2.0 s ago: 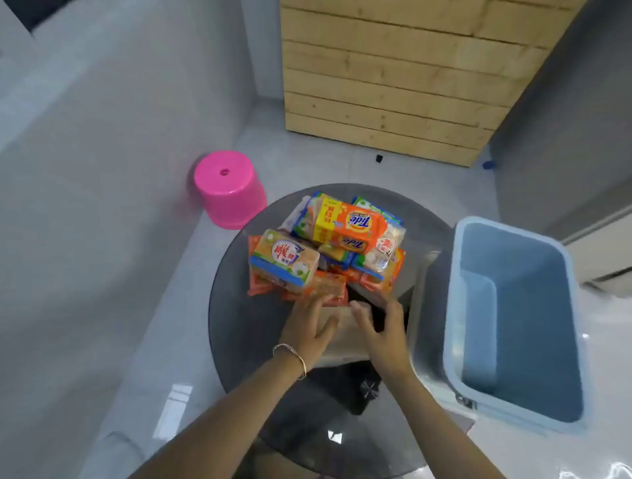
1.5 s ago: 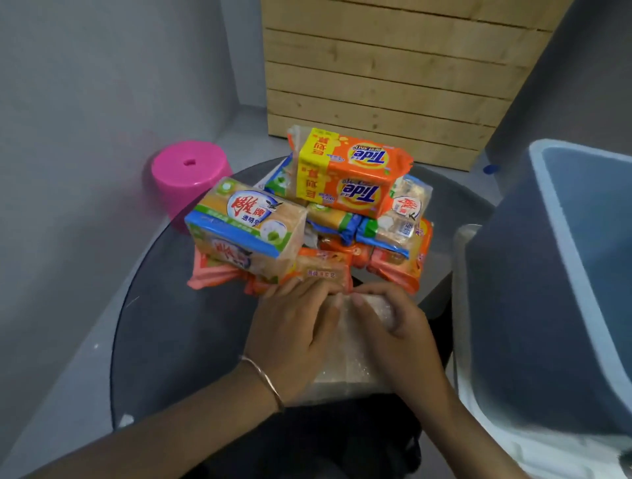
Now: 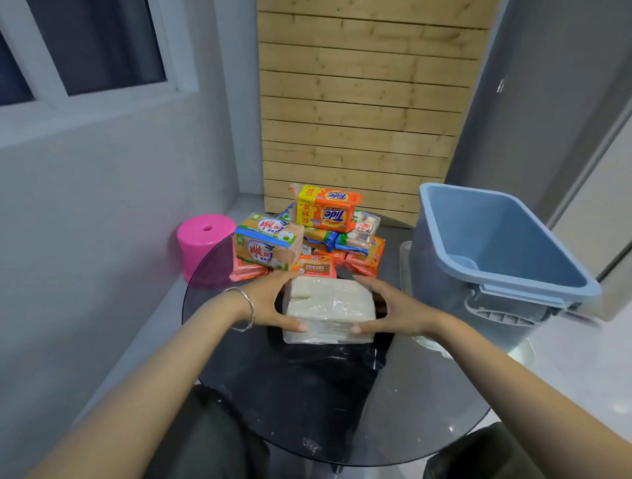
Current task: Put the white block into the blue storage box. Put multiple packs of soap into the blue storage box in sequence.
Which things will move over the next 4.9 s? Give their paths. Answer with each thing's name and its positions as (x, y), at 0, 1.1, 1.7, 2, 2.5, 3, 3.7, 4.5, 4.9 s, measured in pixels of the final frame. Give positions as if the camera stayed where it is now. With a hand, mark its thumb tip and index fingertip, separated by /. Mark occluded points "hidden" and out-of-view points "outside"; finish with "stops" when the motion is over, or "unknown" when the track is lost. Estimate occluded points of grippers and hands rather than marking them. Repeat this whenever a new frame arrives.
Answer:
white plastic-wrapped block: (329, 310) (518, 183) (495, 230) (476, 232) (459, 251) (464, 239) stops
orange and yellow Tide soap pack: (325, 208) (325, 208) (325, 208) (325, 208) (325, 208) (325, 208) (325, 208) (323, 211) (384, 135)
left hand: (307, 333)/(302, 270) (465, 212)/(457, 151) (461, 244)/(455, 211) (456, 215)/(417, 183) (433, 217)/(437, 200) (434, 217)/(438, 203) (374, 211)/(364, 195) (299, 225)/(278, 210) (363, 200)/(340, 179)
right hand: (349, 330)/(351, 275) (498, 223)/(484, 159) (490, 257)/(499, 228) (476, 255)/(483, 230) (464, 273)/(463, 248) (451, 226)/(442, 257) (429, 182)/(418, 188) (305, 212)/(311, 190) (376, 122)/(400, 110)

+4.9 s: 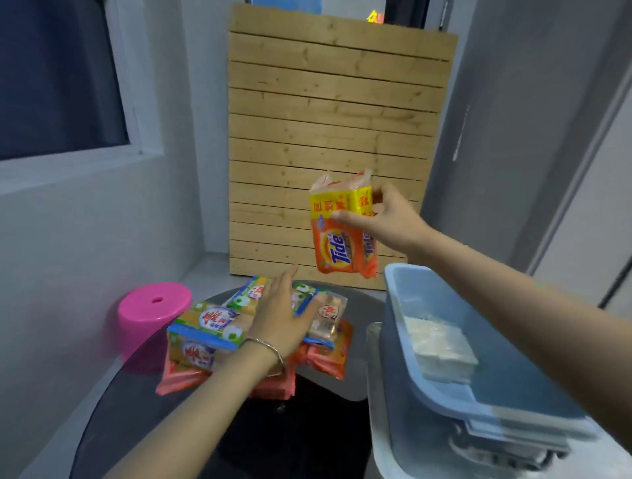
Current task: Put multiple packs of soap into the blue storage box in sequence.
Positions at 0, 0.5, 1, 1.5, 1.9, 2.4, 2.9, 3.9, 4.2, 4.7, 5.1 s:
orange and yellow Tide soap pack: (344, 227) (470, 343) (428, 374) (434, 385) stops
large tan soap pack with blue and green label: (209, 336) (209, 336) (209, 336) (209, 336) (218, 333) (215, 337) (392, 317) (474, 386) (472, 387) (477, 404) (477, 404)
left hand: (324, 294)/(299, 265) (411, 323)/(398, 296) (407, 325)/(400, 295) (362, 314)/(348, 282) (239, 337)/(175, 296) (234, 360)/(192, 302) (391, 370)/(355, 234) (418, 330)/(396, 295) (410, 334)/(424, 314) (340, 306)/(329, 289) (265, 291)/(244, 303)
right hand: (334, 212)/(360, 198) (437, 318)/(468, 294) (421, 370)/(428, 356) (413, 288)/(406, 283) (247, 305)/(252, 299) (230, 312)/(230, 328) (358, 273)/(354, 293) (445, 364)/(456, 372) (451, 352)/(447, 354) (357, 271)/(350, 278) (300, 299)/(329, 309)

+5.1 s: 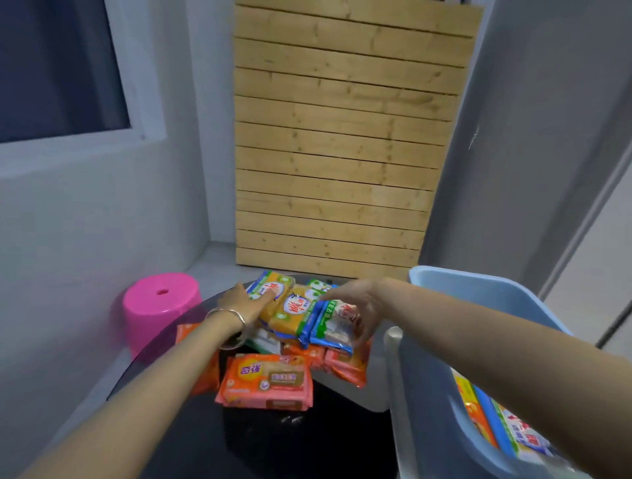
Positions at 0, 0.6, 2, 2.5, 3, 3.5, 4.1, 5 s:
pale soap bar in blue and green wrapper: (337, 324) (336, 300) (453, 341) stops
yellow soap bar in blue and green wrapper: (269, 291) (263, 293) (469, 271) (521, 307) (486, 341) (481, 338) (491, 343) (510, 352)
yellow soap bar in blue and green wrapper: (296, 312) (296, 312) (296, 312) (296, 312) (296, 312) (296, 312) (302, 315) (426, 261)
left hand: (277, 289)/(253, 300) (265, 285)/(251, 295) (470, 267)/(449, 258) (476, 292)/(452, 254) (435, 302)/(428, 262) (437, 302)/(428, 261) (293, 314)/(284, 308) (418, 263)/(403, 236)
right hand: (316, 298)/(344, 308) (330, 292)/(330, 299) (493, 293)/(481, 220) (515, 338)/(497, 256) (491, 373)/(459, 304) (456, 365)/(439, 315) (322, 293)/(323, 296) (420, 244)/(422, 233)

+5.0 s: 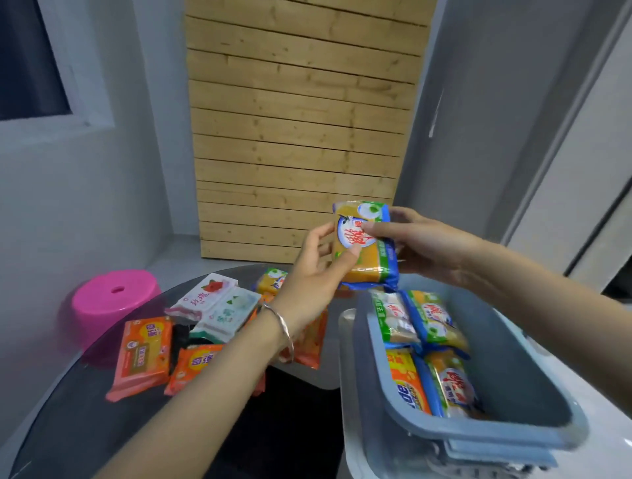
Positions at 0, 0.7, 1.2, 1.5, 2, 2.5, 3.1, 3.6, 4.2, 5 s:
yellow soap bar in blue and green wrapper: (364, 245) (414, 375) stops
yellow soap bar in blue and green wrapper: (274, 282) (274, 282) (274, 282) (274, 282) (288, 283) (280, 241) (446, 277) (477, 377) (470, 375) (470, 375)
orange soap pack: (202, 367) (202, 367) (202, 367) (202, 367) (202, 367) (202, 367) (202, 367) (202, 367) (202, 367) (212, 383)
left hand: (355, 247)/(344, 222) (384, 310)/(370, 271) (318, 292)/(305, 267) (274, 277)/(254, 267) (272, 273)/(260, 279) (263, 227)/(239, 221) (377, 247)/(373, 233) (384, 304)/(367, 269) (297, 314)/(273, 278) (170, 365)/(156, 366)
right hand: (359, 229)/(366, 219) (418, 361)/(408, 347) (381, 281)/(378, 276) (282, 262)/(294, 272) (289, 274)/(300, 285) (294, 245)/(300, 244) (448, 248)/(436, 248) (443, 342)/(449, 346) (327, 309)/(323, 302) (207, 401)/(227, 354)

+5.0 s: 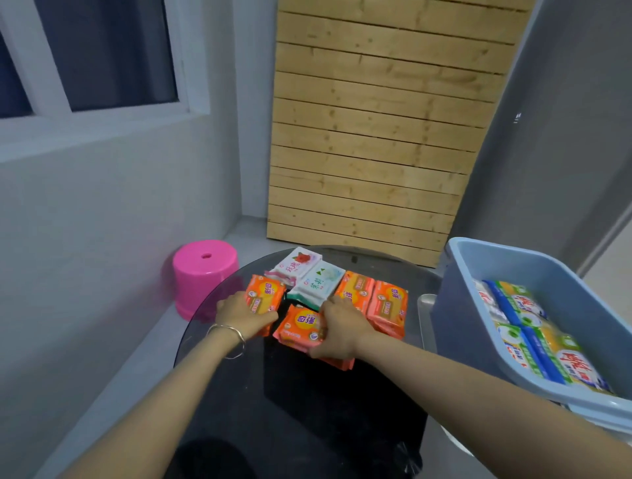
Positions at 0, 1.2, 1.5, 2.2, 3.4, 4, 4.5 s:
orange soap pack: (263, 299) (445, 251) (508, 253) (540, 295) (534, 292) stops
orange soap pack: (312, 335) (490, 285) stops
orange soap pack: (354, 293) (354, 293) (354, 293) (354, 293) (354, 293) (346, 336) (335, 327)
orange soap pack: (389, 307) (389, 307) (389, 307) (389, 307) (387, 302) (386, 346) (393, 336)
left hand: (280, 314)/(265, 315) (444, 242)/(427, 240) (502, 245)/(472, 235) (504, 291)/(495, 273) (349, 306)/(340, 282) (345, 333)/(328, 316) (337, 300)/(336, 314)
right hand: (308, 350)/(320, 315) (487, 279)/(480, 284) (522, 255)/(511, 211) (531, 313)/(509, 266) (372, 301)/(398, 311) (376, 351)/(377, 345) (379, 326)/(378, 319)

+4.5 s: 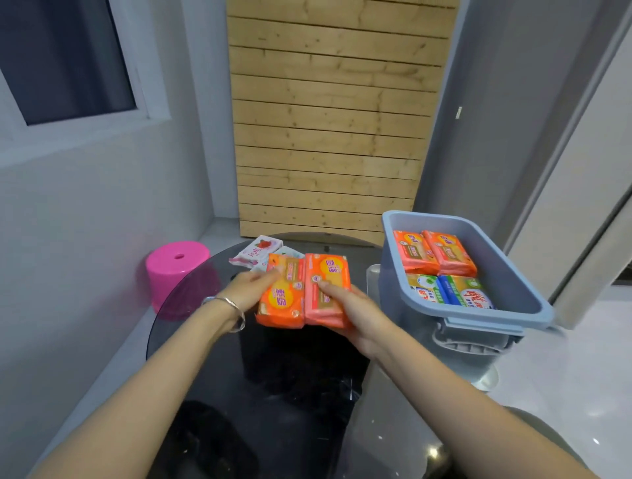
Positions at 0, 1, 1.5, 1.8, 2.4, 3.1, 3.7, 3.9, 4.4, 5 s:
orange soap pack: (282, 290) (433, 274) (429, 286) stops
orange soap pack: (327, 289) (488, 277) (479, 290) stops
white and pink rose soap pack: (257, 251) (257, 251) (257, 251) (257, 251) (261, 247) (274, 263) (296, 240) (309, 196) (366, 192) (448, 225)
white and green soap pack: (283, 254) (283, 254) (283, 254) (283, 254) (277, 267) (297, 277) (321, 264) (338, 228) (426, 231) (423, 226)
left hand: (284, 269)/(286, 282) (432, 242)/(415, 247) (410, 246)/(409, 236) (306, 240)/(299, 235) (263, 249)/(255, 256) (269, 268)/(266, 259) (292, 263)/(292, 232) (305, 219)/(306, 195) (362, 214)/(360, 180) (424, 213)/(433, 212)
right hand: (316, 283)/(319, 281) (464, 253)/(462, 251) (436, 248)/(435, 250) (334, 220)/(335, 234) (281, 261)/(290, 268) (295, 268)/(308, 268) (319, 256)/(328, 257) (335, 217)/(332, 220) (423, 227)/(423, 232) (449, 244)/(447, 205)

